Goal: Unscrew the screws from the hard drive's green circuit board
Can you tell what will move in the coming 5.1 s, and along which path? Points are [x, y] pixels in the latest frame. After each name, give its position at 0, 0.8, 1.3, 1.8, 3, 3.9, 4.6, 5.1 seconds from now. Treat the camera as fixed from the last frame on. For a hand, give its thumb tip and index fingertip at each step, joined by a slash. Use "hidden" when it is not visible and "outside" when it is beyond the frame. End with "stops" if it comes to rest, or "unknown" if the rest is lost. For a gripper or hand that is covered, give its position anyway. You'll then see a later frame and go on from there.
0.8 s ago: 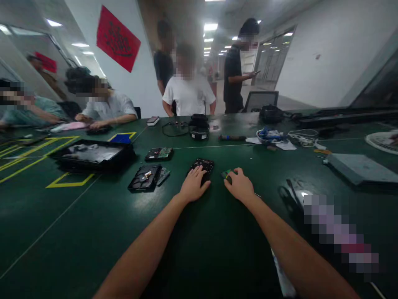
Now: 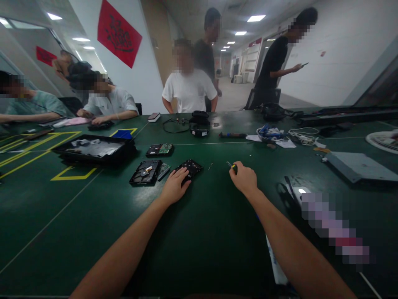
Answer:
black hard drive: [187, 171] [212, 184] [215, 180] [215, 182] stops
green circuit board: [230, 170] [229, 172] [224, 175] [223, 176] [221, 179] stops
yellow and black screwdriver: [234, 169] [243, 181] [241, 182] [243, 184] [242, 186] [242, 185] [239, 183] [238, 182]
left hand: [189, 182]/[190, 171] [218, 197]/[213, 173] [217, 186]/[212, 170] [219, 193]/[215, 170] [220, 194]/[215, 171] [218, 194]/[221, 183] stops
right hand: [232, 168]/[233, 166] [234, 171]/[233, 163] [229, 174]/[229, 167] [227, 175]/[229, 175] [225, 175]/[227, 171] [225, 178]/[226, 173] stops

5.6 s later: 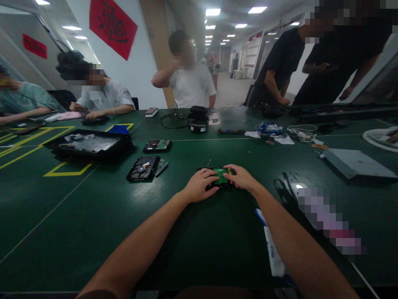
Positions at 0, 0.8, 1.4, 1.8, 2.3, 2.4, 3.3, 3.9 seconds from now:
left hand: [218, 189]/[221, 179] [218, 188]/[220, 180] [206, 164]/[206, 162] [210, 165]/[209, 164] [205, 161]/[205, 162] [204, 162]/[204, 162] [207, 169]/[207, 169] [206, 165]/[208, 165]

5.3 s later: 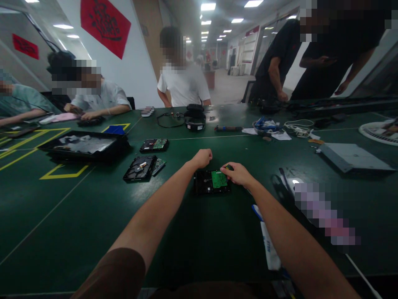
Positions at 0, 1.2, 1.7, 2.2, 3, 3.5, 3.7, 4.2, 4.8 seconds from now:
black hard drive: [213, 183] [213, 183] [213, 183] [213, 183] [211, 186] [216, 187] [221, 182] stops
green circuit board: [219, 179] [219, 179] [219, 179] [220, 180] [210, 177] [211, 179] [214, 178] [214, 181] [216, 182]
yellow and black screwdriver: [234, 172] [239, 174] [240, 176] [242, 178] [241, 177] [243, 178] [235, 170] [233, 170] [231, 171]
left hand: [210, 158]/[212, 159] [223, 156]/[223, 156] [228, 160]/[226, 165] [219, 173]/[218, 167] [218, 194]/[215, 178] [209, 197]/[215, 176] [222, 194]/[215, 174] [212, 194]/[217, 171] [221, 194]/[216, 173]
right hand: [221, 168]/[222, 169] [225, 163]/[226, 158] [222, 165]/[224, 164] [228, 162]/[229, 162] [229, 164]/[230, 163] [227, 166]/[227, 166] [226, 168]/[225, 168] [223, 170]/[223, 171] [223, 169]/[222, 171]

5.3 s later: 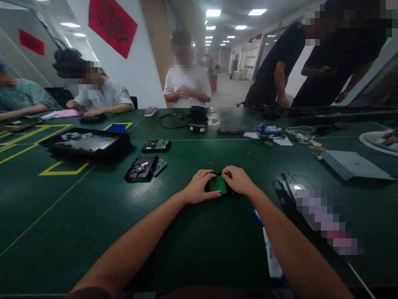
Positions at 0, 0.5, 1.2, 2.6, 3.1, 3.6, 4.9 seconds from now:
yellow and black screwdriver: [232, 176] [231, 176] hidden [243, 177] [240, 155] [237, 159] [237, 158]
right hand: [224, 174]/[223, 175] [224, 175]/[223, 176] [224, 173]/[223, 175] [231, 163]/[228, 161] [236, 148]/[239, 140] [234, 148]/[234, 150] [235, 158]/[245, 143]

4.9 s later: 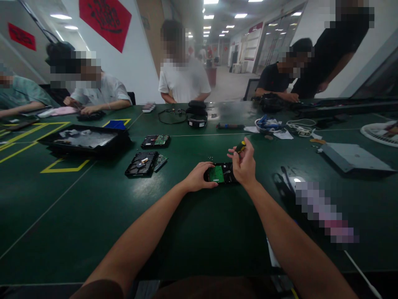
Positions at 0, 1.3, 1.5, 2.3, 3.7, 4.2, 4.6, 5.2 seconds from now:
yellow and black screwdriver: [237, 152] [228, 156] stops
right hand: [235, 152]/[245, 136] [228, 157]/[233, 141] [228, 157]/[234, 141] [228, 157]/[235, 141] [227, 158]/[232, 142] stops

